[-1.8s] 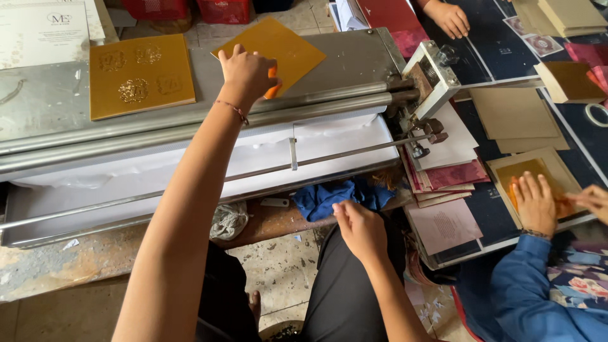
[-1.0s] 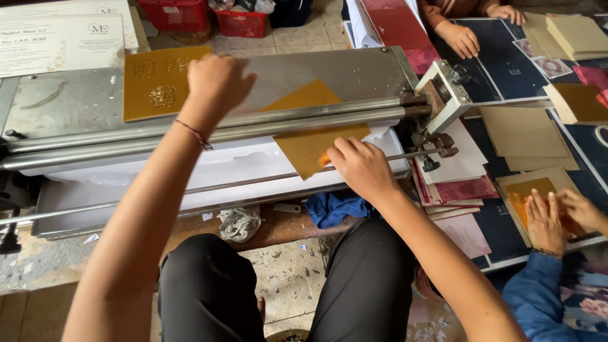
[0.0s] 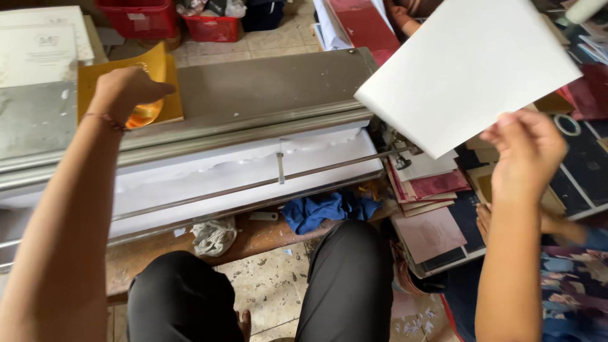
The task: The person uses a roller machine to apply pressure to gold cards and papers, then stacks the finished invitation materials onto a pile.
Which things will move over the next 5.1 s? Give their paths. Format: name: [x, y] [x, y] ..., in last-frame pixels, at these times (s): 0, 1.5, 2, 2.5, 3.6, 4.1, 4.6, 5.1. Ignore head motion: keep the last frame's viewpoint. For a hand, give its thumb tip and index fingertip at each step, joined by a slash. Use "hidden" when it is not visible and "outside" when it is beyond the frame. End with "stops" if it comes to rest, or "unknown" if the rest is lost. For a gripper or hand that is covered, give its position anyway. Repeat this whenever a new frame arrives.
gold foil sheet with white back: [469, 72] [472, 120] stops
gold foil sheet with white back: [125, 87] [212, 109] [295, 104] [301, 102] [314, 110] [320, 118] [273, 105] [295, 107]
left hand: [175, 89]/[145, 94] [215, 151]/[217, 125] [293, 138]/[299, 112] [301, 138]/[306, 112] [313, 152]/[316, 119] [331, 173]/[320, 131] [280, 138]/[281, 116] [290, 134]/[300, 113]
right hand: [500, 117]/[506, 116] [345, 214]/[345, 221] [326, 216]/[334, 227] [324, 213]/[330, 217] [323, 211]/[338, 226] stops

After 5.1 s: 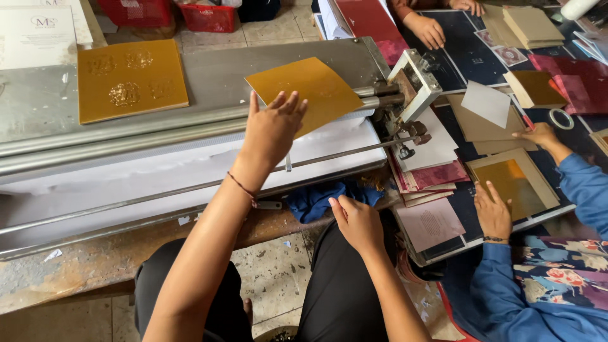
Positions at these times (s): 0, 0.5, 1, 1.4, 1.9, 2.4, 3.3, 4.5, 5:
gold foil sheet with white back: [304, 97] [338, 94] [286, 93] [256, 61] [276, 76] [289, 119] [351, 154] [501, 130] [485, 122]
gold foil sheet with white back: [132, 81] [132, 81] [132, 81] [132, 81] [132, 81] [132, 81] [133, 81] [123, 73] [120, 73]
left hand: [299, 125]/[308, 103] [329, 118]/[337, 101] [279, 116]/[288, 97] [261, 88]/[262, 76] [276, 86]/[280, 84] [244, 92]/[243, 84] [195, 97]/[159, 89] [159, 81]/[149, 85] [157, 81]/[146, 85]
right hand: [330, 202]/[344, 219] [327, 202]/[344, 218] [330, 202]/[342, 217] [331, 203]/[343, 217] [338, 177]/[340, 175] [312, 139]/[316, 142] [417, 157]/[422, 160] [517, 125]/[516, 124] [502, 130]/[494, 135]

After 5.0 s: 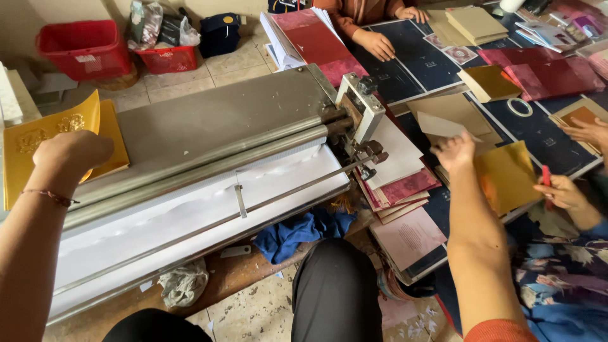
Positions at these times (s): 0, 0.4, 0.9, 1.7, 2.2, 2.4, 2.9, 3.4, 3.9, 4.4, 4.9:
gold foil sheet with white back: [445, 127] [433, 128] [433, 139] stops
gold foil sheet with white back: [55, 147] [52, 148] [169, 161] [214, 157] [255, 145] [253, 147] [208, 157] [224, 159] [216, 155] [185, 161] [183, 162]
left hand: [97, 148]/[89, 151] [90, 150]/[81, 150] [173, 191]/[174, 158] [209, 195]/[224, 164] [257, 178]/[265, 148] [253, 183]/[263, 151] [211, 192]/[218, 161] [221, 195]/[232, 164] [226, 191]/[228, 160] [212, 191]/[199, 163] [224, 195]/[197, 166]
right hand: [461, 133]/[456, 138] [450, 129]/[448, 121] [309, 246]/[309, 253] [243, 319]/[254, 307] [243, 337]/[251, 321] [241, 338]/[249, 320] stops

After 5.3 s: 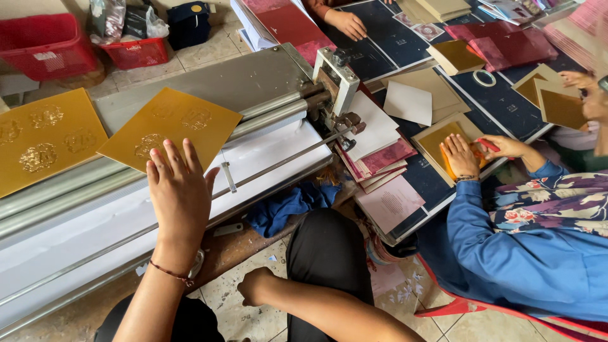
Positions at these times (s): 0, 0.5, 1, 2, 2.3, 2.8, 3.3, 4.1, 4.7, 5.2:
gold foil sheet with white back: [170, 133] [165, 133] [200, 131] [174, 133] [195, 132] [183, 132] [182, 132] [188, 132] stops
left hand: [216, 168]/[184, 141] [212, 169]/[180, 142] [226, 172]/[200, 140] [223, 171]/[186, 140] [236, 174]/[202, 141] [229, 171]/[194, 141] [228, 172]/[193, 141] [231, 172]/[195, 143] stops

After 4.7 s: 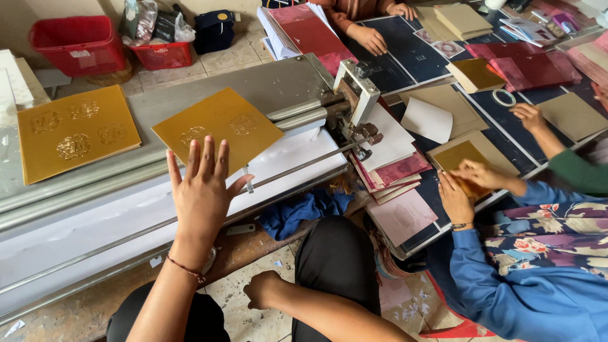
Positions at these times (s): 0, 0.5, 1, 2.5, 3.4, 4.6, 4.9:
gold foil sheet with white back: [218, 132] [217, 132] [216, 132] [199, 91] [232, 116] [301, 144] [429, 55]
left hand: [251, 175]/[223, 142] [251, 175]/[223, 143] [252, 174]/[223, 143] [198, 116]/[203, 106] [226, 112]/[215, 126] [153, 131]/[114, 130] [142, 126]/[95, 130]
right hand: [248, 307]/[254, 294] [248, 307]/[255, 294] [251, 304]/[251, 292] [247, 310]/[252, 295] [270, 167]/[270, 161] [359, 139]/[360, 140] [452, 99]/[457, 95]

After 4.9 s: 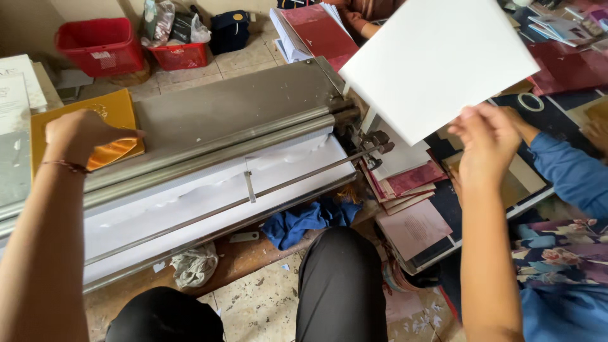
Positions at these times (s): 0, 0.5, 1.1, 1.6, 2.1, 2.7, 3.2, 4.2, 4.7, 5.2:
gold foil sheet with white back: [439, 65] [504, 33] [408, 104] stops
gold foil sheet with white back: [85, 135] [76, 133] [67, 132] [189, 141] [280, 120] [217, 138] [250, 131] [218, 106] [206, 96] [230, 118]
left hand: [145, 134]/[101, 137] [110, 129]/[84, 139] [89, 134]/[82, 139] [188, 180]/[203, 147] [281, 154]/[294, 126] [222, 173]/[233, 145] [252, 168]/[266, 138] [233, 128]/[239, 109] [203, 125]/[219, 119] [225, 122]/[235, 115]
right hand: [463, 111]/[469, 107] [515, 68]/[518, 64] [454, 148]/[450, 141] [317, 224]/[322, 244] [282, 250]/[305, 251] [280, 249]/[300, 250] [282, 248]/[302, 249] [282, 246]/[298, 247] [284, 244]/[303, 248] [268, 177]/[272, 172]

